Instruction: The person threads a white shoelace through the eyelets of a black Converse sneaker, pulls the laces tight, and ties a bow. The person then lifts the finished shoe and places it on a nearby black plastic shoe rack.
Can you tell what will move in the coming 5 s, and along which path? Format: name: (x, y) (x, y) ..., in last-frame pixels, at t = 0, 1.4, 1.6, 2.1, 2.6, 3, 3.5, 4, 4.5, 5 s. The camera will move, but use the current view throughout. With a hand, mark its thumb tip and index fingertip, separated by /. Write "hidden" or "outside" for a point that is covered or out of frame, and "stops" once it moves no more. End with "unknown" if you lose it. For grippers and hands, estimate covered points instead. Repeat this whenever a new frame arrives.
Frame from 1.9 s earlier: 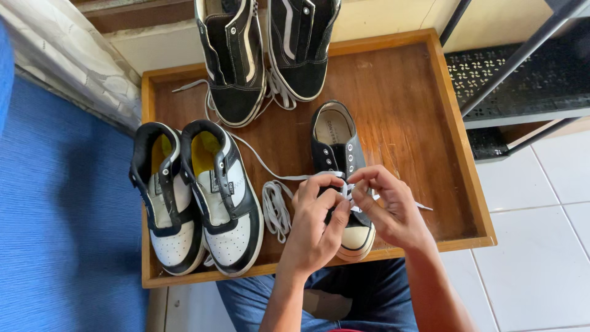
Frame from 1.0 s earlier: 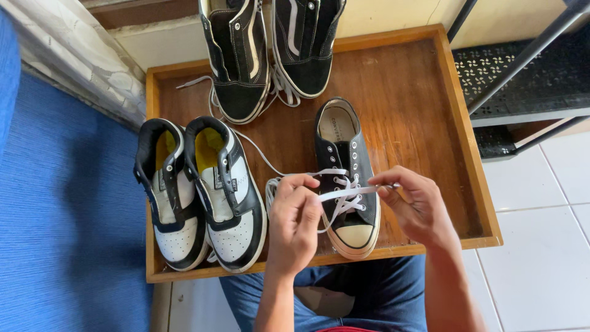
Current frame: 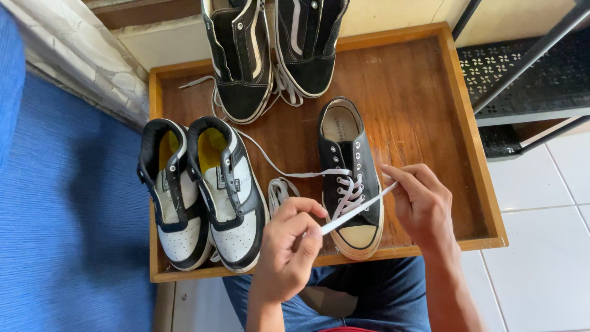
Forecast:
white shoelace: (350, 205) (354, 194) (354, 194) (354, 191) (350, 187) stops
left hand: (319, 230)/(315, 243) (350, 172)/(353, 167) (352, 173)/(353, 169) (342, 173)/(346, 163) (279, 183)/(284, 184) (302, 201)/(297, 200) (310, 222)/(307, 233) (290, 262)/(288, 271) (316, 246)/(302, 261) (273, 258)/(259, 275)
right hand: (389, 178)/(386, 163) (363, 168)/(372, 157) (364, 166)/(373, 157) (366, 162)/(371, 155) (372, 163)/(371, 154) (371, 170)/(369, 163) (387, 178)/(374, 154) (376, 165)/(371, 158) (359, 167)/(362, 159) (369, 168)/(367, 159)

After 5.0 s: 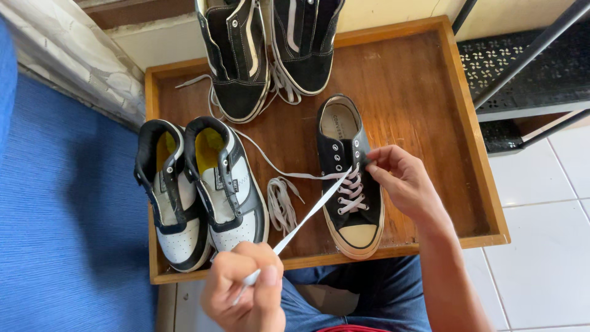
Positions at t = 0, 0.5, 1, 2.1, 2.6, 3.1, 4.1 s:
left hand: (272, 264)/(258, 281) (288, 258)/(277, 260) (328, 226)/(325, 216) (349, 195)/(353, 183) (353, 212)/(347, 203) (335, 215)/(338, 209) (336, 200)/(338, 190)
right hand: (370, 167)/(367, 158) (348, 194)/(344, 161) (438, 181)/(428, 185) (347, 195)/(344, 181) (372, 193)/(373, 186) (380, 193)/(380, 182) (398, 198)/(393, 191)

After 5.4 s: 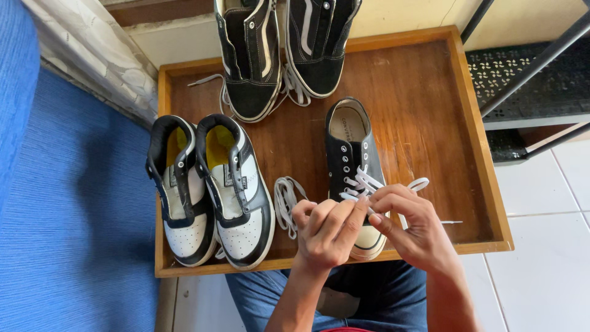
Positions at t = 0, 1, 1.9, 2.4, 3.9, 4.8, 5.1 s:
white shoelace: (362, 186) (355, 196) (339, 198) (350, 198) (359, 192) stops
left hand: (362, 213)/(363, 198) (339, 178)/(336, 172) (337, 177)/(333, 171) (336, 177)/(331, 171) (344, 173)/(338, 169) stops
right hand: (370, 217)/(374, 213) (366, 188)/(368, 180) (357, 176)/(356, 150) (357, 175)/(351, 163) (388, 187)/(386, 181) (366, 184)/(370, 179) (380, 197)/(386, 193)

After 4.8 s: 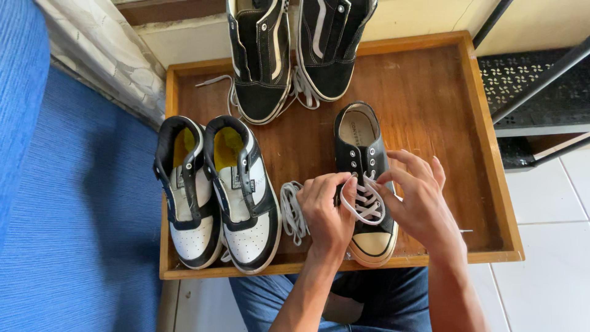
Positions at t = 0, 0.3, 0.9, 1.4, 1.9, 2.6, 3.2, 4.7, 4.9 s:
left hand: (355, 180)/(349, 176) (354, 179)/(348, 175) (349, 179)/(344, 176) (342, 175)/(341, 177) (343, 176)/(345, 177) (350, 178)/(346, 174) (347, 175)/(348, 167) (347, 194)/(363, 152) (359, 184)/(364, 143)
right hand: (376, 188)/(381, 183) (390, 201)/(397, 198) (383, 198)/(391, 186) (381, 187)/(386, 180) (401, 185)/(405, 181) (399, 175)/(402, 180) (413, 202)/(417, 208) (380, 191)/(374, 153) (388, 169)/(367, 139)

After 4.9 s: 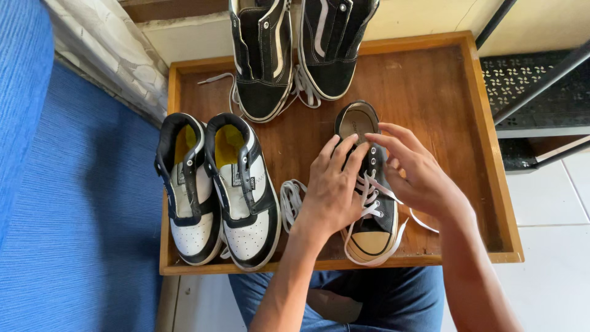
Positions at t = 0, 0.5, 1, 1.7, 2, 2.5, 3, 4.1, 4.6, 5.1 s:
white shoelace: (370, 194) (370, 194) (370, 194) (366, 191) (368, 191) (363, 188) (360, 188) (367, 184) stops
left hand: (361, 183)/(366, 141) (331, 161)/(340, 162) (332, 159)/(345, 161) (332, 166)/(349, 156) (333, 166)/(353, 154) (348, 175)/(347, 182) (343, 171)/(343, 186) (319, 157)/(324, 165) (305, 150)/(311, 146) (297, 153)/(303, 150)
right hand: (390, 168)/(370, 138) (397, 162)/(393, 159) (390, 159)/(381, 154) (371, 218)/(366, 209) (388, 200)/(392, 192) (357, 208)/(362, 193) (367, 207)/(362, 196) (444, 160)/(436, 168) (507, 150)/(482, 161) (541, 124)/(516, 143)

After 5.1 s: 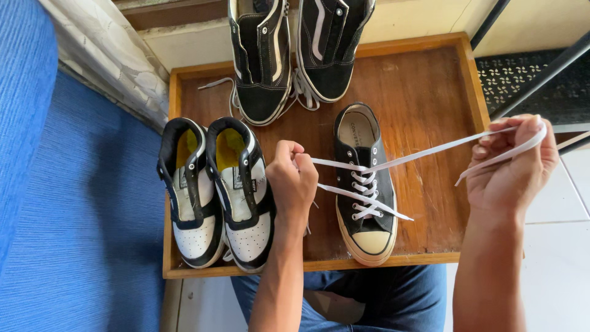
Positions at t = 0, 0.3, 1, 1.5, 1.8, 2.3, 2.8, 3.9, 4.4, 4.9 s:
white shoelace: (366, 182) (367, 181) (387, 173) (404, 211) (399, 227) (378, 204) (374, 203) (369, 194) stops
left hand: (296, 156)/(301, 153) (322, 160)/(322, 142) (380, 184)/(375, 182) (396, 230)/(391, 210) (412, 249)/(405, 232) (389, 225)/(386, 213) (378, 220)/(374, 211) (382, 219)/(378, 214) (368, 226)/(363, 223) (363, 235)/(357, 234)
right hand: (533, 122)/(509, 141) (511, 121)/(492, 136) (489, 184)/(458, 176) (479, 203)/(443, 191) (435, 238)/(419, 205) (382, 236)/(384, 209) (399, 217)/(391, 217) (389, 205)/(376, 202) (406, 200)/(395, 197) (401, 193)/(399, 175)

